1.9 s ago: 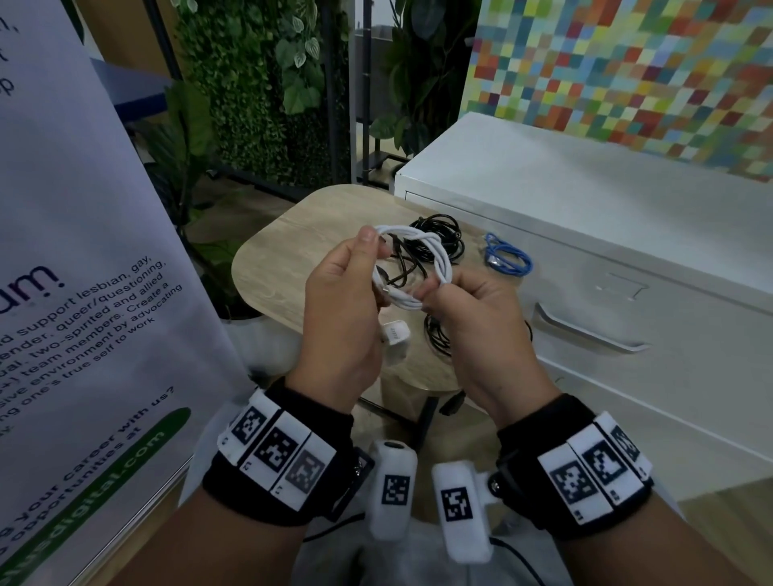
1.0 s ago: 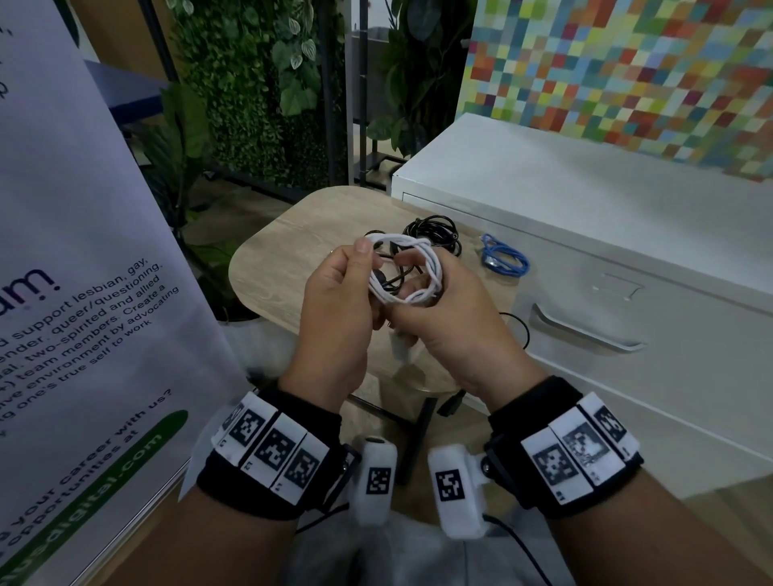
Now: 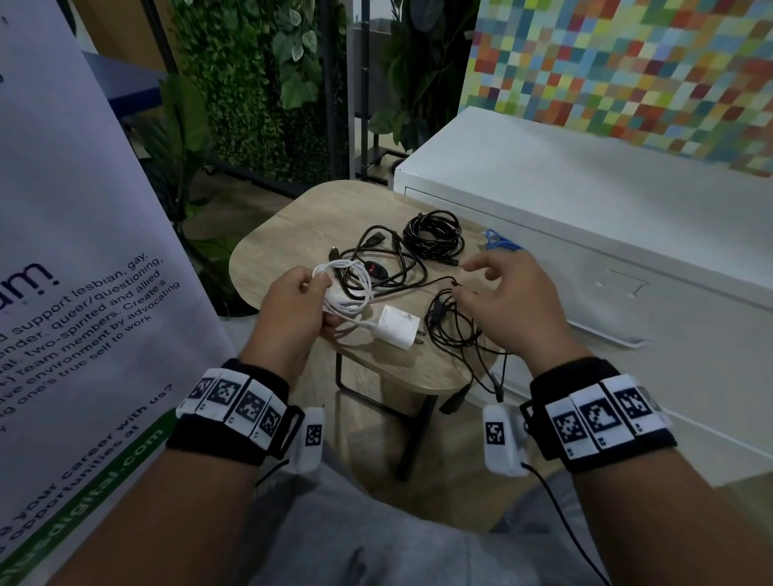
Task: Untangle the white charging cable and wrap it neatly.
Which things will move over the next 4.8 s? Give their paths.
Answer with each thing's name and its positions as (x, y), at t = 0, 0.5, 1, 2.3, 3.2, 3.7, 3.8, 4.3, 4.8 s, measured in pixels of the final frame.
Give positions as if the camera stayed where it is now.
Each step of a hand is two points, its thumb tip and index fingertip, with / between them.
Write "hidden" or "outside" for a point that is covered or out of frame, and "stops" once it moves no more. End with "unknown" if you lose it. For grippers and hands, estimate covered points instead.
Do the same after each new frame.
white charging cable with plug adapter: (360, 302) (358, 305) (382, 270) (403, 243) (417, 253) (419, 258) (419, 259) (443, 248) (424, 274)
left hand: (321, 271)/(334, 285) (317, 273)/(326, 285) (355, 236)/(370, 247) (347, 203)/(368, 232) (372, 223)/(389, 245) (371, 222)/(389, 244) (374, 222)/(392, 244) (408, 280)/(417, 301) (395, 256)/(395, 264)
right hand: (453, 285)/(462, 266) (446, 292)/(452, 272) (389, 284)/(392, 260) (416, 273)/(414, 256) (435, 260)/(433, 252) (413, 276)/(425, 262) (411, 287)/(423, 271) (448, 259)/(451, 255) (416, 301)/(419, 300)

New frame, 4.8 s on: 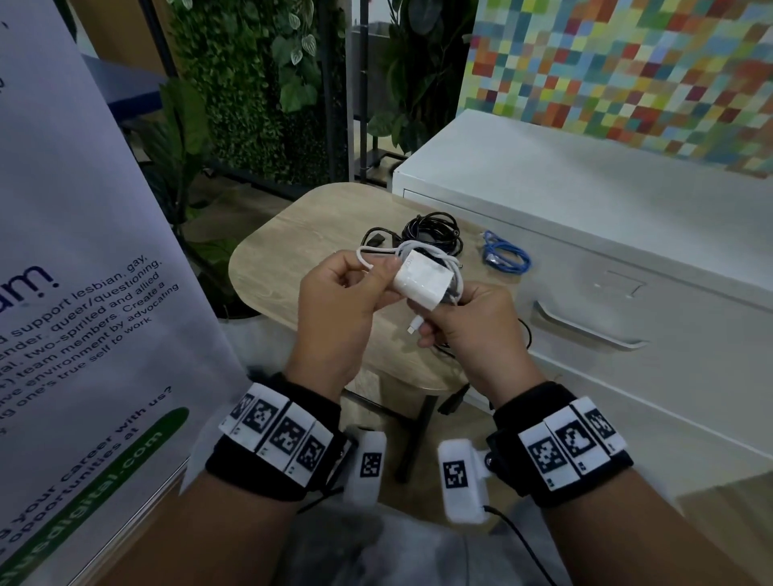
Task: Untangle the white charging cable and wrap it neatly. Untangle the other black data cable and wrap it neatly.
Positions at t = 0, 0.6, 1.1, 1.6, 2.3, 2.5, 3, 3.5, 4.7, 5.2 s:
white charging cable with plug adapter: (422, 275) (405, 268) (411, 263) (408, 270) (399, 262) (414, 254) (412, 251) (419, 249) (336, 215) (312, 230)
left hand: (393, 258)/(392, 265) (360, 234)/(358, 254) (387, 248)/(380, 253) (409, 288)/(371, 243) (395, 267)/(389, 262) (414, 283)/(403, 246) (419, 284)/(404, 245) (403, 252)/(392, 218) (315, 200)/(299, 196) (294, 232)/(290, 237)
right hand: (415, 302)/(418, 301) (415, 300)/(436, 281) (416, 294)/(434, 268) (421, 290)/(421, 255) (419, 277)/(426, 270) (433, 268)/(440, 263) (425, 268)/(430, 260) (413, 304)/(409, 260) (375, 264)/(374, 250) (375, 289)/(380, 295)

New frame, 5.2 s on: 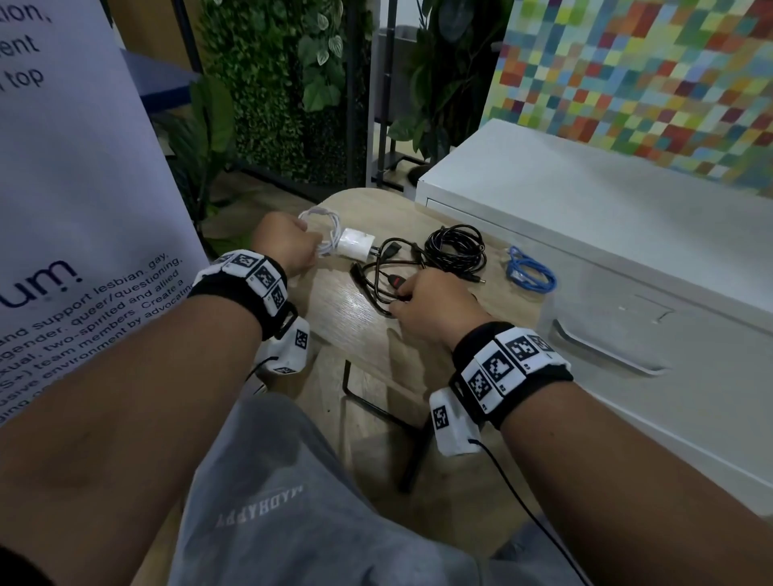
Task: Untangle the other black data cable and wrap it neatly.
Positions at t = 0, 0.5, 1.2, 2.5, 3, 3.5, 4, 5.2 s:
thin tangled black data cable: (494, 380) (494, 380) (503, 353) (504, 381) (566, 372) (595, 347) (598, 343) (523, 393)
left hand: (316, 237)/(312, 242) (331, 244)/(317, 241) (461, 334)/(467, 315) (409, 329)/(446, 320) (412, 327)/(425, 308) (415, 294)/(419, 290) (456, 336)/(460, 298) (466, 294)/(475, 306)
right hand: (397, 301)/(401, 307) (402, 290)/(398, 280) (494, 366)/(488, 319) (481, 344)/(481, 293) (559, 320)/(542, 303) (604, 295)/(598, 278) (597, 278)/(596, 264) (501, 297)/(481, 296)

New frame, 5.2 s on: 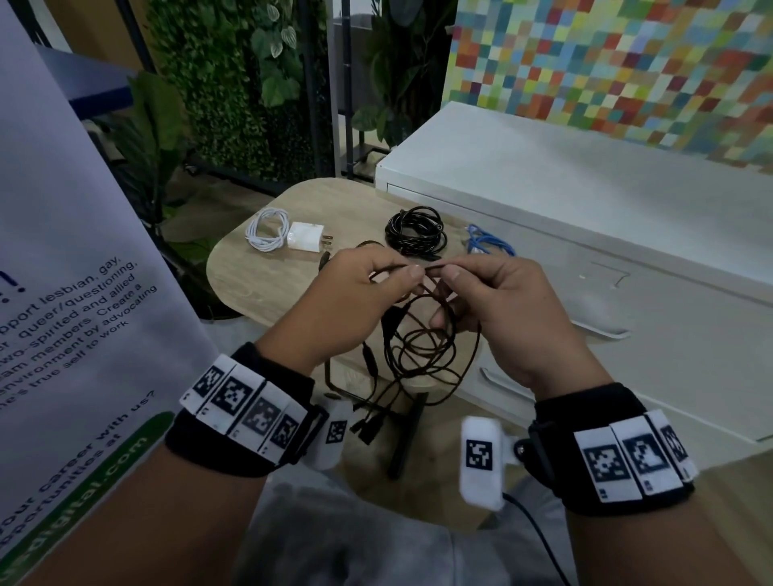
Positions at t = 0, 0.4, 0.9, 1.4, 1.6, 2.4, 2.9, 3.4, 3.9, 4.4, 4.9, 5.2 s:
thin tangled black data cable: (419, 341) (423, 334) (420, 331) (429, 333) (424, 330) (427, 295) (443, 328) (444, 336) (463, 306) (454, 315) (451, 328) (444, 338)
left hand: (414, 270)/(423, 280) (393, 263)/(401, 286) (411, 285)/(422, 257) (407, 258)/(415, 279) (397, 260)/(377, 259) (305, 218)/(319, 192) (367, 225)/(405, 196) (336, 214)/(361, 185) (388, 269)/(405, 265) (410, 282)/(446, 260) (429, 308)/(425, 291) (404, 272)/(416, 306)
right hand: (447, 270)/(427, 269) (443, 283)/(431, 276) (438, 302)/(449, 288) (453, 255)/(445, 286) (455, 256)/(446, 281) (516, 266)/(509, 269) (494, 281)/(489, 275) (469, 297)/(463, 282) (505, 267)/(506, 251) (494, 273)/(502, 259) (482, 282)/(487, 266) (471, 275)/(470, 259)

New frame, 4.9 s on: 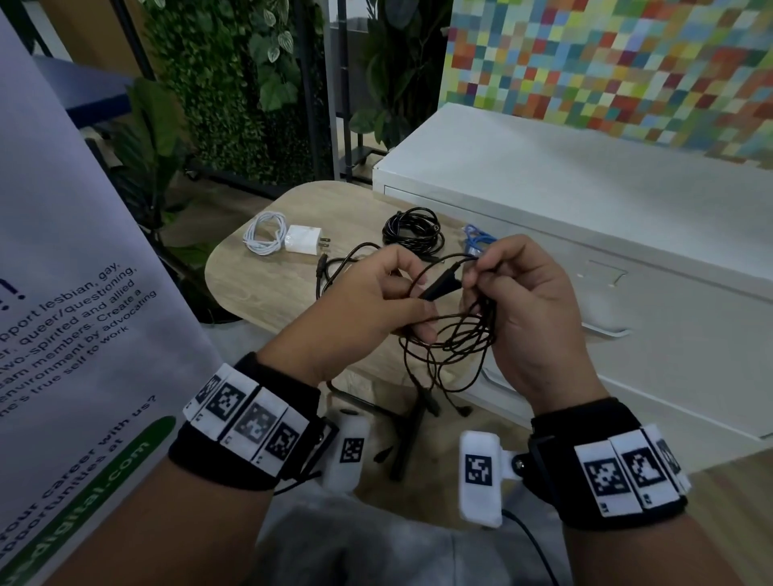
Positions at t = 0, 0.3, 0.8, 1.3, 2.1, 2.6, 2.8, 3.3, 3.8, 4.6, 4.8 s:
thin tangled black data cable: (447, 329) (440, 339) (429, 352) (419, 361) (443, 350) (416, 337) (406, 343) (391, 317) (402, 318) (378, 301) (370, 319)
left hand: (425, 310)/(421, 292) (399, 274)/(411, 308) (407, 300)/(429, 288) (422, 234)/(425, 256) (411, 281)/(423, 289) (390, 280)/(410, 245) (417, 288)/(434, 292) (372, 226)/(381, 272) (373, 246)/(386, 243) (285, 212)/(280, 217) (344, 227)/(347, 225)
right hand: (477, 283)/(481, 267) (467, 276)/(465, 260) (461, 288)/(452, 271) (438, 272)/(435, 244) (427, 286)/(410, 270) (437, 290)/(433, 295) (430, 291)/(431, 301) (460, 301)/(458, 296) (482, 290)/(464, 259) (545, 288)/(534, 267) (509, 286)/(495, 251)

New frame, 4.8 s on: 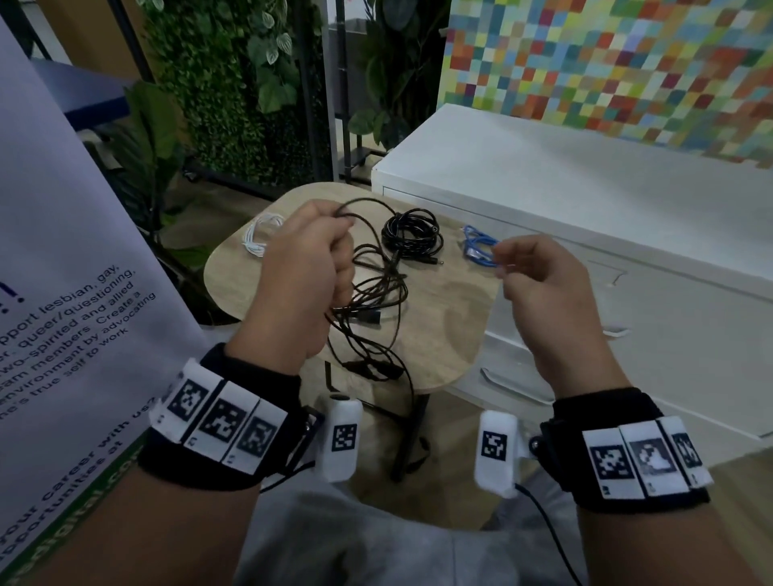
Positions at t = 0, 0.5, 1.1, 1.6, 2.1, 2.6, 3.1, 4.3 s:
thin tangled black data cable: (368, 320) (400, 323) (421, 343) (394, 329) (407, 341) (405, 330) (401, 324) (399, 311)
left hand: (342, 228)/(345, 227) (350, 257)/(364, 245) (418, 276)/(418, 293) (383, 233)/(391, 255) (414, 263)/(411, 293) (402, 272)/(400, 277) (401, 269)/(412, 254) (338, 212)/(342, 235)
right hand: (507, 286)/(493, 252) (429, 287)/(432, 292) (454, 275)/(440, 276) (445, 285)/(449, 271) (431, 279)/(428, 283) (454, 269)/(450, 281) (463, 267)/(459, 272) (498, 249)/(488, 271)

